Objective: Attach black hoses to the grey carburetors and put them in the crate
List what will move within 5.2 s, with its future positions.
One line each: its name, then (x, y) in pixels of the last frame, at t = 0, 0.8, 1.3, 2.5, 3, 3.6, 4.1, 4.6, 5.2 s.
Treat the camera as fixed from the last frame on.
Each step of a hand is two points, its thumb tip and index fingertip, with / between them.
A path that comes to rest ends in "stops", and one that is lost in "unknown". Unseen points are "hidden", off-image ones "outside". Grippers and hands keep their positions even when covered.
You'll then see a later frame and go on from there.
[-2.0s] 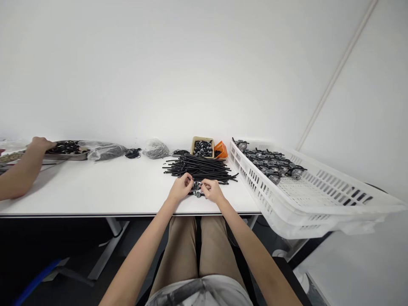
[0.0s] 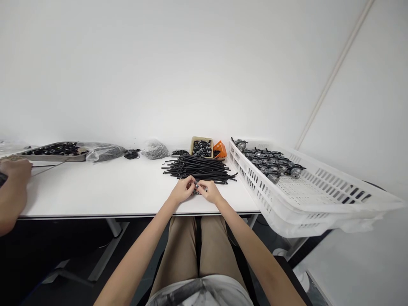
left hand: (194, 184)/(196, 185) (186, 176)/(188, 180) (185, 175)/(187, 179) (186, 176)/(188, 180) (189, 178)/(192, 180) stops
right hand: (198, 188)/(196, 191) (203, 184)/(201, 185) (207, 193)/(202, 192) (206, 188)/(204, 187) stops

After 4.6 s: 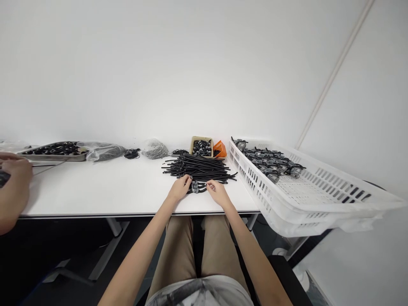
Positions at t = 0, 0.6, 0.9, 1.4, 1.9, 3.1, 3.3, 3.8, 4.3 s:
left hand: (191, 178)/(192, 181) (191, 179)/(193, 181) (191, 178)/(193, 181) (182, 174)/(185, 178) stops

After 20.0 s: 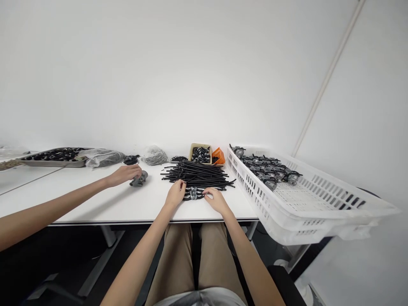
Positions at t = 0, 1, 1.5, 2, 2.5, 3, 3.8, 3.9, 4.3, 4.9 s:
short black hose: hidden (209, 189) (208, 191) (209, 189) (228, 180) (225, 183) stops
grey carburetor: (139, 178) (139, 178) (140, 177) (164, 199) (211, 191) (210, 193) (210, 198) stops
left hand: (185, 183)/(185, 186) (155, 179)/(153, 178) (137, 182)/(130, 184) (166, 190)/(158, 199) (215, 193)/(210, 186) (217, 202)/(210, 181) (217, 202)/(214, 186) stops
right hand: (207, 196)/(202, 194) (210, 187)/(211, 191) (209, 192)/(209, 190) (210, 193)/(207, 189) (223, 182)/(222, 180) (216, 186)/(212, 183) (218, 189)/(215, 189) stops

